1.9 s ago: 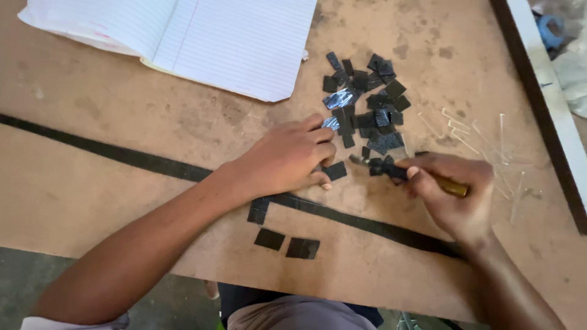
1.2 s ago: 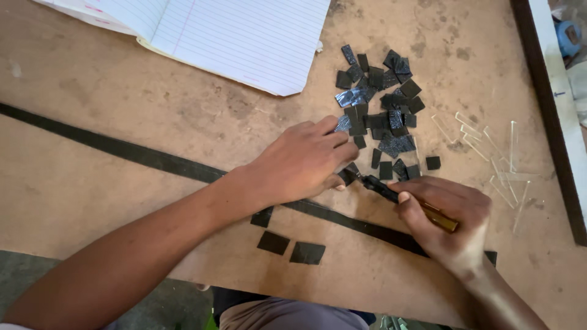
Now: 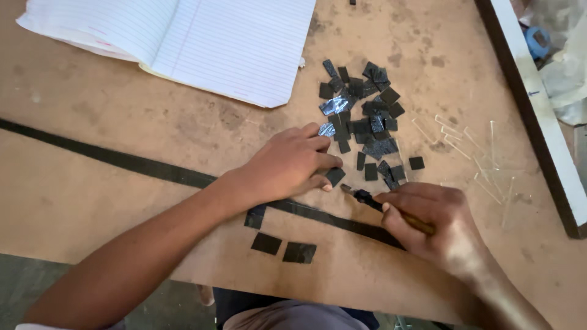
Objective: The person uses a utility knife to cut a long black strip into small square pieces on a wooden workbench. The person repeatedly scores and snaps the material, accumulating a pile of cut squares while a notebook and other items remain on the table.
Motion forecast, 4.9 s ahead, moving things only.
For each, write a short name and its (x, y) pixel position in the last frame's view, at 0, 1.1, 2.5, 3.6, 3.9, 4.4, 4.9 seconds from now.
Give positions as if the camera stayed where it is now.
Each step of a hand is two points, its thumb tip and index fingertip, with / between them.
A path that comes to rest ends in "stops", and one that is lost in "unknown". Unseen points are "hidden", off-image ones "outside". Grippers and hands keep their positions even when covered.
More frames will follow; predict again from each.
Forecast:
glass cutter with black and amber handle: (389, 209) (395, 176) (382, 180) (395, 170) (397, 168) (404, 165) (399, 162)
left hand: (328, 192)/(337, 167) (322, 195)/(333, 171) (313, 194)/(337, 153) (315, 192)/(335, 151) (314, 194)/(337, 146) (314, 195)/(336, 144) (325, 165)/(327, 157)
right hand: (388, 204)/(384, 199) (406, 172)/(392, 167) (389, 177)/(379, 170) (405, 168)/(392, 161) (402, 164)/(388, 160) (413, 161)/(400, 158) (401, 163)/(391, 158)

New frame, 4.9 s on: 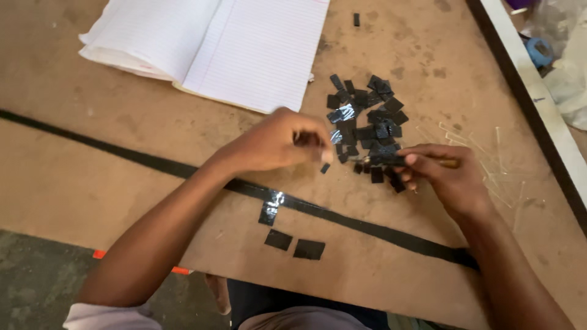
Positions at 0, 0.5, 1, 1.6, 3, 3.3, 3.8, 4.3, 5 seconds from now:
glass cutter with black and amber handle: (405, 161) (414, 151) (411, 168) (376, 188) (410, 197) (389, 199) (383, 204) (405, 205) (408, 195)
small black rectangular piece: (309, 249) (314, 240) (329, 189) (334, 185) (340, 199) stops
left hand: (330, 161)/(333, 154) (300, 250)/(327, 236) (317, 205)/(345, 179) (318, 201)/(334, 178) (326, 208)/(343, 195) (326, 207)/(342, 193) (325, 206)/(341, 194) (324, 205)/(340, 192) (326, 184)/(333, 164)
right hand: (407, 161)/(397, 158) (422, 145)/(412, 143) (418, 161)/(408, 158) (374, 190)/(368, 179) (406, 193)/(403, 187) (385, 198)/(380, 191) (381, 207)/(376, 197) (407, 205)/(402, 204) (407, 196)/(400, 185)

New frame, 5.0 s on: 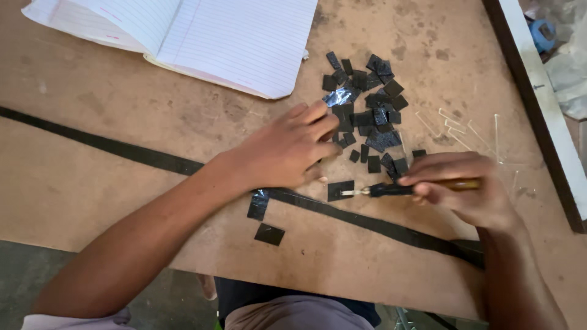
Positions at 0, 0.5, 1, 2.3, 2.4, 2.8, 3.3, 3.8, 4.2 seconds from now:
glass cutter with black and amber handle: (411, 189) (407, 187) (405, 178) (394, 209) (403, 208) (381, 213) (395, 209) (408, 201) (411, 201)
left hand: (323, 176)/(332, 155) (320, 175)/(331, 154) (331, 190)/(332, 165) (331, 166)/(331, 151) stops
right hand: (410, 190)/(402, 178) (406, 191)/(398, 182) (412, 185)/(403, 166) (405, 219)/(398, 198) (412, 215)/(409, 194) (392, 223)/(390, 200) (399, 217)/(401, 194) (416, 212)/(415, 192) (418, 213)/(418, 189)

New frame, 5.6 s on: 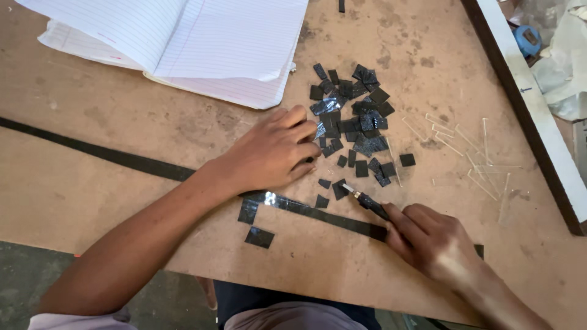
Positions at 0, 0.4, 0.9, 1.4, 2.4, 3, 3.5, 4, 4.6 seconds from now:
glass cutter with black and amber handle: (383, 212) (392, 210) (393, 206) (386, 212) (409, 198) (400, 194) (404, 201) (380, 217) (387, 207)
left hand: (313, 174)/(311, 157) (313, 174)/(314, 156) (317, 175)/(316, 156) (319, 170)/(313, 158) (333, 198)/(347, 172) (332, 187)/(346, 175) (323, 185)/(361, 179) (318, 170)/(351, 152) (289, 207)/(284, 187)
right hand: (396, 229)/(396, 207) (396, 227)/(395, 203) (396, 227)/(393, 206) (393, 223)/(394, 203) (414, 208)/(415, 188) (406, 200)/(400, 182) (409, 208)/(402, 187) (389, 227)/(388, 208) (391, 220)/(386, 202)

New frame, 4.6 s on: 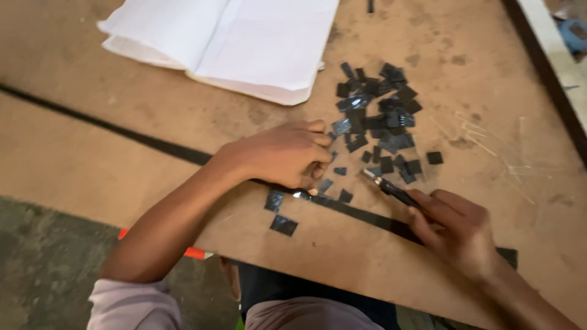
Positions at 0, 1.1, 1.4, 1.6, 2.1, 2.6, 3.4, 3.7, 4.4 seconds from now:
glass cutter with black and amber handle: (407, 200) (406, 195) (409, 184) (438, 172) (415, 191) (406, 194) (407, 185) (439, 173) (423, 196)
small black rectangular piece: (283, 225) (283, 225) (297, 222) (344, 198) (353, 175) (353, 175) hidden hidden hidden
small glossy black rectangular piece: (273, 200) (273, 200) (273, 200) (273, 200) (273, 200) (276, 199) (276, 195) (306, 211) (361, 172)
left hand: (310, 195)/(306, 176) (280, 234)/(284, 208) (285, 232)/(290, 212) (336, 207)/(334, 180) (333, 163)/(335, 147) (288, 183)/(269, 166) (278, 209)/(263, 197) (306, 232)/(293, 212) (350, 176)/(344, 163)
right hand: (412, 213)/(407, 194) (413, 205)/(412, 187) (415, 195)/(414, 175) (439, 183)/(441, 164) (418, 201)/(418, 183) (414, 199)/(411, 183) (410, 196)/(406, 176) (444, 183)/(448, 162) (424, 198)/(429, 181)

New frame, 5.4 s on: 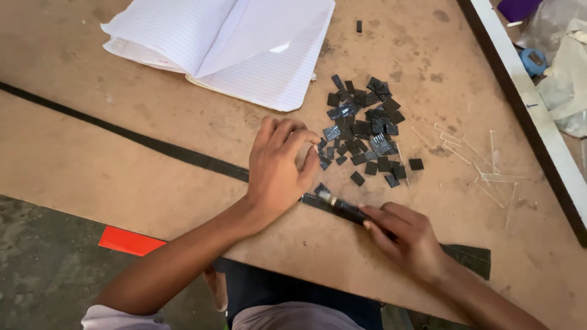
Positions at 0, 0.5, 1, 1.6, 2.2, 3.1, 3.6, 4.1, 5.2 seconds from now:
glass cutter with black and amber handle: (361, 216) (396, 190) (399, 203) (491, 144) (468, 168) (435, 194) (436, 201) (425, 203) (421, 208)
small black square piece: hidden hidden hidden hidden (371, 168) (374, 187) stops
left hand: (312, 151)/(314, 141) (312, 152)/(313, 142) (316, 159)/(319, 148) (405, 145)/(403, 129) (374, 176)/(365, 168) (372, 186)/(365, 176) (369, 198)/(367, 182) (367, 192)/(364, 182) (369, 201)/(372, 175)
right hand: (370, 224)/(366, 206) (398, 202)/(394, 183) (409, 215)/(395, 194) (486, 148)/(495, 135) (462, 174)/(471, 155) (431, 195)/(429, 190) (409, 197)/(406, 187) (399, 195)/(399, 186) (399, 193)/(397, 185)

